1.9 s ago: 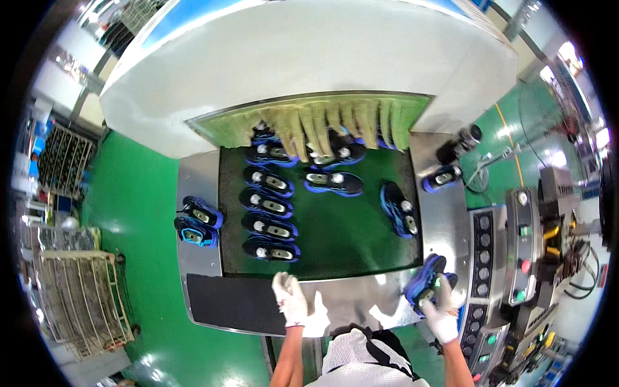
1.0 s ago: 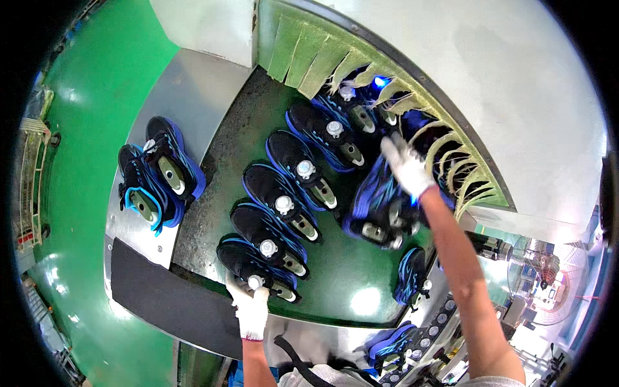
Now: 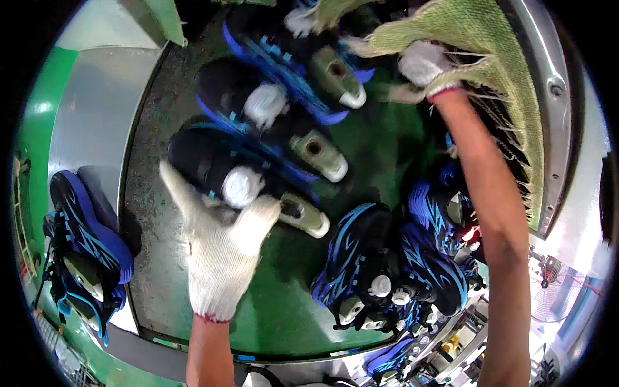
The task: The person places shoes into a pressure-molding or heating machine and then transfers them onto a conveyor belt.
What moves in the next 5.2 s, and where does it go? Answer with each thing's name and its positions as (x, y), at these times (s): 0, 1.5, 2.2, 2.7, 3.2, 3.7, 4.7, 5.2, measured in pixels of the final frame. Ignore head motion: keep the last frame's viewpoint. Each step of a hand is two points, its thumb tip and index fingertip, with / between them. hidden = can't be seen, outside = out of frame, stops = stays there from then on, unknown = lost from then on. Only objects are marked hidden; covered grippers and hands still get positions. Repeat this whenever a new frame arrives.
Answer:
black and blue sneaker: (348, 259) (348, 259) outside outside outside outside outside (476, 327)
black and blue sneaker: hidden hidden hidden (493, 352) (493, 352) (493, 352) (491, 345) (469, 374)
left hand: (270, 203)/(178, 168) (333, 347)/(340, 337) outside/(415, 383) outside (453, 355)/(461, 342) (380, 354)/(387, 332) (490, 336)/(500, 325) (441, 370)/(456, 357)
right hand: (376, 48)/(385, 31) (431, 369)/(435, 356) outside outside outside outside outside (479, 315)/(476, 315)

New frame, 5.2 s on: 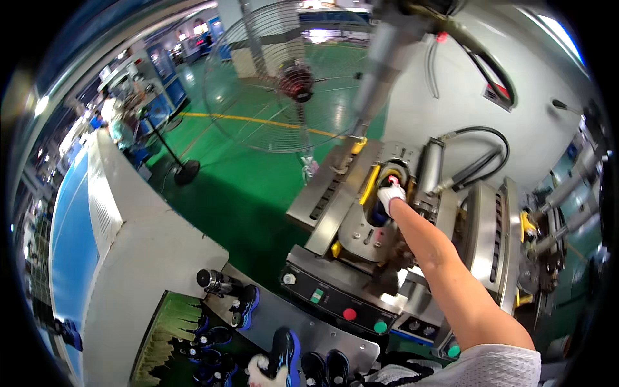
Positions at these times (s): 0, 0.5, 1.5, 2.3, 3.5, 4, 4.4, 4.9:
black and blue sneaker: hidden hidden hidden hidden outside outside (491, 367) (524, 358)
black and blue sneaker: (313, 370) (313, 370) outside hidden hidden hidden hidden hidden
black and blue sneaker: (284, 356) outside outside hidden hidden hidden hidden hidden
black and blue sneaker: hidden hidden hidden hidden hidden hidden (535, 282) (494, 254)
left hand: (281, 373)/(260, 362) outside outside unknown
right hand: (372, 190)/(377, 190) (387, 180)/(388, 173) outside/(329, 381) unknown

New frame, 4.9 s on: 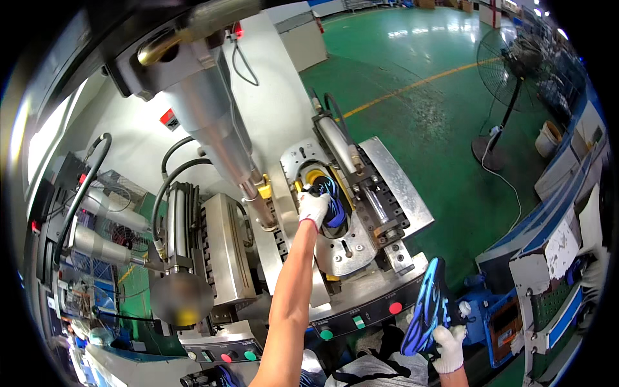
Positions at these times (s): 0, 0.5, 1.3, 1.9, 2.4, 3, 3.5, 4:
black and blue sneaker: (427, 308) (324, 188) hidden hidden hidden hidden hidden hidden
black and blue sneaker: outside outside outside outside outside (258, 379) outside outside
black and blue sneaker: (329, 201) (295, 380) outside outside stops
left hand: (326, 195)/(313, 197) outside/(282, 383) outside outside outside outside outside outside
right hand: (427, 335)/(428, 314) (323, 194)/(332, 188) (348, 323)/(324, 302) (318, 373)/(302, 357) outside (291, 380)/(279, 361) (287, 386)/(287, 369) outside

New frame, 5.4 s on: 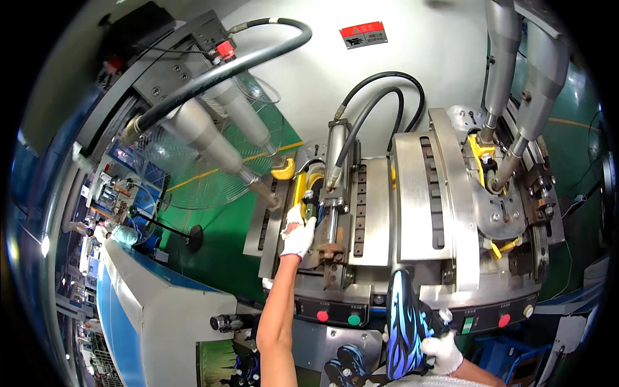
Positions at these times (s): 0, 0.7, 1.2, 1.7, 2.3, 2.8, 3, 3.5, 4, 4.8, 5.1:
black and blue sneaker: (312, 198) (256, 303) outside outside outside outside outside hidden hidden hidden hidden
black and blue sneaker: (406, 324) (293, 251) (331, 190) (310, 209) (283, 243) hidden hidden hidden hidden hidden hidden
black and blue sneaker: (337, 373) (337, 373) (337, 373) (337, 373) (340, 378) outside outside hidden hidden hidden hidden
left hand: (312, 219)/(298, 205) (269, 316)/(249, 300) outside outside outside outside/(320, 385) outside/(403, 378) unknown
right hand: (416, 342)/(408, 329) (307, 239)/(310, 235) (331, 182)/(336, 178) (294, 200)/(301, 179) (350, 384)/(347, 362) outside/(374, 376) outside/(459, 381) unknown

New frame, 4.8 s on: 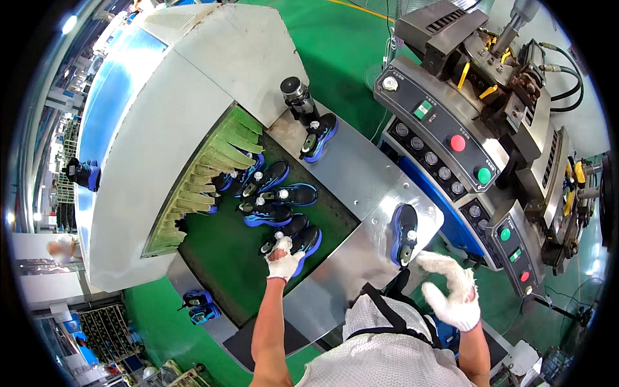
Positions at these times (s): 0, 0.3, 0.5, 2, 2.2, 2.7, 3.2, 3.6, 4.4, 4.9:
black and blue sneaker: hidden hidden (583, 198) (378, 269) (365, 243) (365, 244) (410, 239) (487, 344) outside hidden
black and blue sneaker: (303, 248) (399, 272) (478, 279) (545, 180) (559, 184) hidden hidden hidden hidden hidden
black and blue sneaker: (268, 214) (268, 214) (268, 214) (268, 214) (268, 214) (268, 214) (268, 214) hidden hidden (284, 225)
black and blue sneaker: (404, 234) (404, 234) (404, 234) (404, 234) (404, 234) (404, 234) (432, 255) (480, 368) outside hidden
left hand: (302, 255)/(290, 242) (388, 286)/(390, 250) (468, 267)/(488, 241) (353, 274)/(336, 261) (360, 255)/(344, 245) (375, 264)/(354, 250) (398, 254)/(381, 234) (469, 333)/(485, 309) (480, 373)/(485, 367) (278, 217)/(269, 216)
right hand: (426, 289)/(427, 267) (428, 278)/(414, 273) (490, 287)/(468, 270) (541, 174)/(542, 179) (555, 183)/(559, 181) (448, 242)/(473, 215) (428, 261)/(435, 250) (473, 370)/(472, 369) outside (458, 312)/(464, 306)

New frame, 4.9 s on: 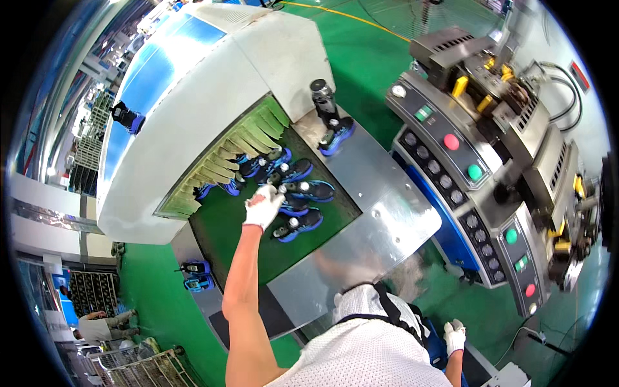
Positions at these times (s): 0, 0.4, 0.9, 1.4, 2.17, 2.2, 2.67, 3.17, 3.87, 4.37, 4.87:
black and blue sneaker: hidden hidden (495, 79) (495, 79) (472, 73) (462, 73) (343, 217) (344, 228) (348, 243) (348, 243) hidden
black and blue sneaker: (298, 224) (317, 227) (426, 217) (541, 186) (512, 111) (500, 95) (459, 96) (476, 78) (476, 78) (476, 78) hidden
black and blue sneaker: (287, 204) (283, 212) (283, 212) (283, 212) (283, 212) (283, 212) (283, 212) (283, 212) (288, 218) (459, 243) (561, 298)
left hand: (283, 200)/(275, 198) (315, 242)/(305, 227) (401, 189)/(403, 161) (473, 97)/(477, 89) (462, 80)/(455, 52) (452, 83)/(444, 54) (362, 221)/(346, 205) (363, 239)/(346, 227) (299, 231)/(293, 222) (429, 223)/(438, 199) (523, 250)/(531, 233)
right hand: (447, 324)/(454, 319) (439, 285)/(448, 277) (438, 224)/(425, 202) (540, 214)/(519, 191) (511, 127)/(507, 128) (503, 109)/(499, 111) (476, 98)/(481, 100) (468, 105)/(476, 91) (431, 243)/(445, 217) (456, 257)/(439, 234) (536, 311)/(533, 288)

